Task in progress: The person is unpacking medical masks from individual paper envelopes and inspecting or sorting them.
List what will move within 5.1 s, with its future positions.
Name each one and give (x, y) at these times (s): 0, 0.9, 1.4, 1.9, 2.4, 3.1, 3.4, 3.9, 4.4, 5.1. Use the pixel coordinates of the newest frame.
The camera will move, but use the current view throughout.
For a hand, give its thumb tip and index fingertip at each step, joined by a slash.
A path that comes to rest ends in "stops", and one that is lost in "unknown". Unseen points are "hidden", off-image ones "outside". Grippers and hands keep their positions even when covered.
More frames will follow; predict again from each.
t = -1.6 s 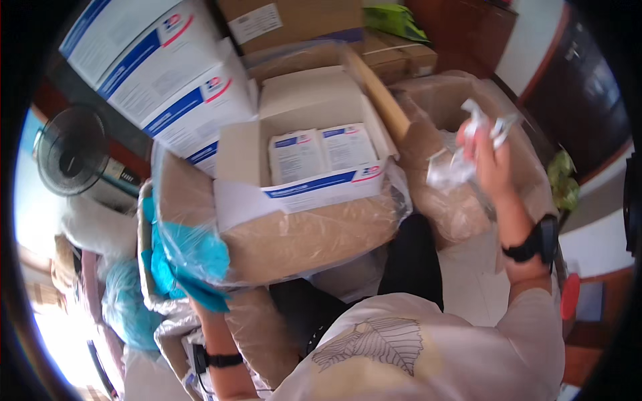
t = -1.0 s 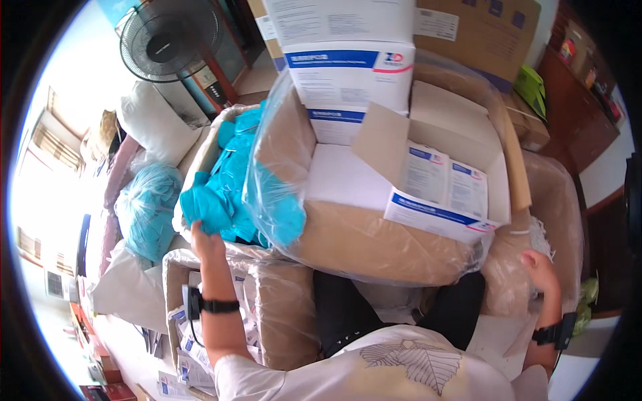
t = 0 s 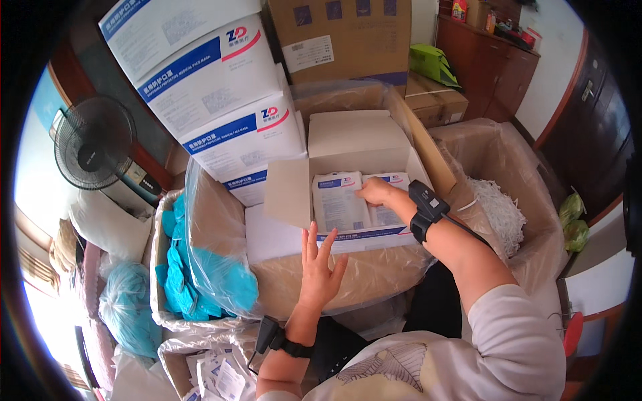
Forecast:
white paper mask envelopes: (339, 202) (372, 196) (389, 320) (365, 352) (366, 338) (350, 331) (342, 330) (337, 325) (334, 337) (223, 373)
teal folded mask: hidden hidden hidden hidden hidden (349, 327) (350, 326) (344, 318) (343, 327) (413, 214)
left hand: (343, 256)/(336, 233) (318, 235)/(309, 213) (387, 305)/(386, 294) (380, 324)/(376, 322) (361, 294)/(368, 301) (312, 288)/(318, 290) (313, 300)/(317, 300) (310, 317)/(314, 316) (310, 316)/(313, 314) (187, 378)/(191, 376)
right hand: (356, 194)/(362, 197) (404, 193)/(391, 179) (404, 301)/(406, 289) (389, 331)/(393, 325) (381, 325)/(388, 316) (413, 331)/(417, 315) (368, 331)/(371, 322) (353, 320)/(351, 298) (348, 333)/(346, 320) (450, 227)/(432, 223)

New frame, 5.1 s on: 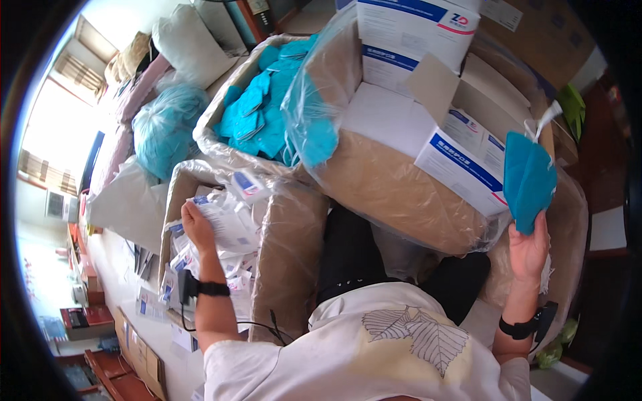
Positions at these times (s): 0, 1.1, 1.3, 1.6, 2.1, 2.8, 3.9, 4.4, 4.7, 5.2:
teal folded mask: (528, 180) (455, 232) (457, 233) (458, 235) (454, 222) (452, 195) (425, 211) (386, 194) (412, 185) (368, 247)
bunch of white elastic straps: (543, 120) (492, 189) (493, 192) (494, 194) (503, 190) (435, 268) (452, 270) (423, 205) (403, 237) (411, 241)
left hand: (191, 203)/(196, 203) (448, 246)/(430, 195) (451, 242)/(428, 192) (443, 247)/(432, 207) (455, 223)/(456, 210) (475, 189)/(469, 170) (479, 182)/(487, 163) (425, 136)/(409, 147) (465, 138)/(447, 144) (408, 243)/(423, 213)
right hand: (545, 215)/(535, 200) (463, 256)/(460, 247) (461, 258)/(460, 248) (463, 262)/(462, 250) (482, 257)/(506, 220) (447, 251)/(446, 213) (447, 219)/(441, 219) (447, 226)/(436, 230) (405, 225)/(392, 235) (423, 242)/(417, 245)

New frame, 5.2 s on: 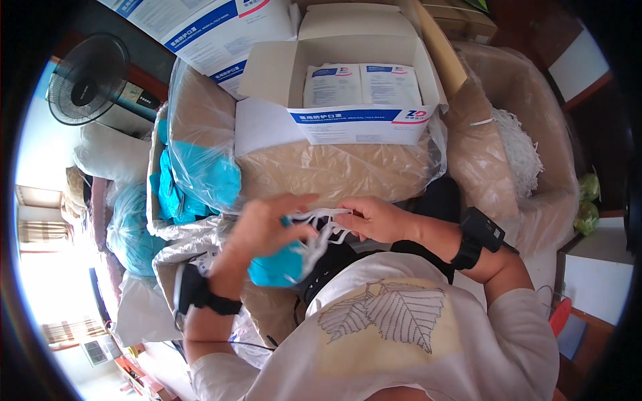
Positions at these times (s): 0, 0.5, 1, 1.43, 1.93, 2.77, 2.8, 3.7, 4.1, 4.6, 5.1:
teal folded mask: (276, 261) (316, 287) (304, 294) (309, 287) (304, 284) (316, 277) (315, 276) (326, 287) (330, 284) stops
bunch of white elastic straps: (323, 229) (342, 231) (331, 241) (326, 231) (329, 238) (333, 236) (334, 236) (344, 253) (339, 247) (345, 257) (345, 251)
left hand: (314, 235)/(315, 198) (339, 250)/(342, 257) (319, 245)/(332, 260) (319, 238)/(320, 253) (318, 242)/(317, 256) (338, 247)/(334, 227) (340, 250)/(333, 222) (351, 257)/(353, 266) (348, 245)/(349, 260) (348, 250)/(349, 268) (350, 241)/(358, 258)
right hand: (339, 221)/(339, 225) (357, 218)/(350, 213) (341, 224)/(331, 238) (339, 240)/(336, 247) (353, 241)/(352, 249) (348, 244)/(351, 250) (348, 244)/(351, 249) (354, 264)/(360, 270) (350, 261)/(356, 261) (355, 259)/(362, 269) (354, 255)/(361, 259)

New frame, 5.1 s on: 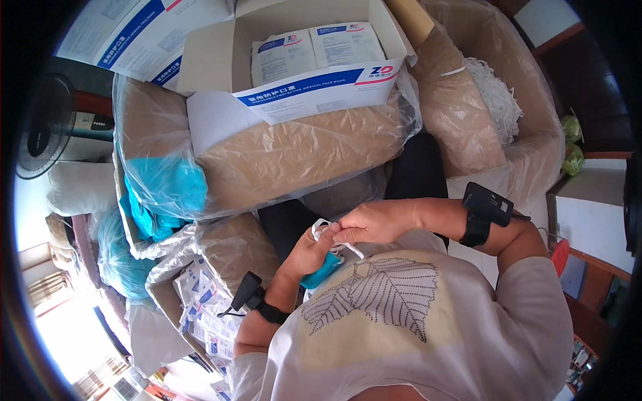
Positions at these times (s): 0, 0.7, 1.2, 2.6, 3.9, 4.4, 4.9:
teal folded mask: (320, 271) (308, 255) (320, 259) (326, 281) (321, 209) (317, 203) (313, 196)
bunch of white elastic straps: (329, 235) (292, 216) (309, 217) (364, 255) (325, 174) (320, 155) (332, 155)
left hand: (333, 222)/(345, 239) (274, 200)/(291, 208) (295, 199)/(313, 214) (350, 257)/(338, 262) (276, 185)/(259, 178) (272, 192)/(243, 173) (295, 195)/(281, 178)
right hand: (339, 239)/(349, 240) (404, 179)/(400, 193) (325, 213)/(327, 228) (420, 250)/(437, 252) (325, 178)/(319, 184) (336, 173)/(329, 173) (338, 177)/(329, 169)

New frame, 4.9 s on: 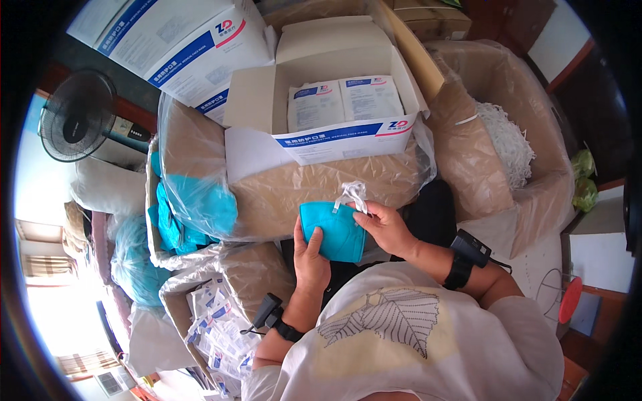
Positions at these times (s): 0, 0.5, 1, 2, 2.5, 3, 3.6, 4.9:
teal folded mask: (333, 232) (348, 245) (333, 255) (267, 247) (265, 239) (298, 226) (311, 257) (316, 251)
bunch of white elastic straps: (352, 196) (353, 205) (355, 208) (419, 221) (306, 207) (333, 212) (353, 250) (296, 265)
left hand: (318, 229)/(306, 213) (331, 213)/(331, 202) (323, 232)/(318, 233) (248, 227)/(252, 237) (275, 204)/(298, 190) (239, 205)/(251, 196) (313, 222)/(303, 222) (303, 214)/(303, 224)
right hand: (356, 216)/(349, 209) (349, 223)/(346, 212) (367, 204)/(369, 230) (413, 229)/(408, 258) (297, 227)/(299, 201) (324, 222)/(331, 208) (336, 241)/(348, 250) (328, 281)/(330, 273)

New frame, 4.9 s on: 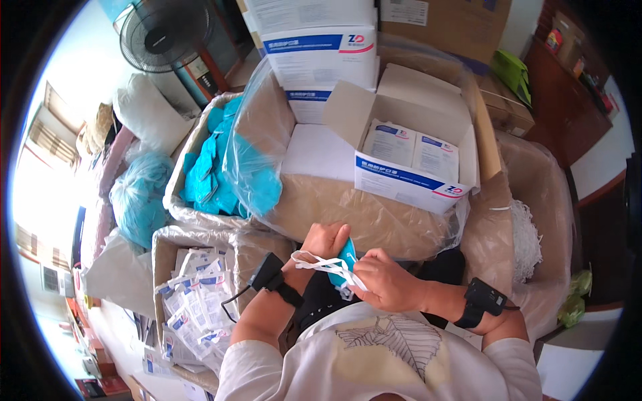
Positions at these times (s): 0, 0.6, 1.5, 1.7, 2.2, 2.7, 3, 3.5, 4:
teal folded mask: (343, 266) (268, 198) hidden hidden hidden hidden hidden hidden hidden
bunch of white elastic straps: (331, 269) (477, 239) (585, 203) (547, 213) hidden hidden hidden hidden hidden
white paper mask envelopes: (436, 158) (436, 158) (436, 158) (436, 158) (436, 158) (434, 173) (437, 172) (438, 168) (465, 134)
left hand: (349, 230)/(341, 239) (242, 162)/(256, 171) (187, 161)/(180, 159) (224, 156)/(221, 146) (390, 180)/(394, 158) (400, 187)/(401, 170) (402, 186)/(403, 169) (403, 187)/(404, 170) (418, 139)/(405, 108)
right hand: (353, 293)/(357, 287) (481, 230)/(464, 235) (595, 209)/(586, 206) (555, 216)/(558, 220) (446, 139)/(445, 139) (424, 155)/(437, 150) (426, 152)/(435, 150) (431, 145)/(440, 138) (486, 127)/(488, 116)

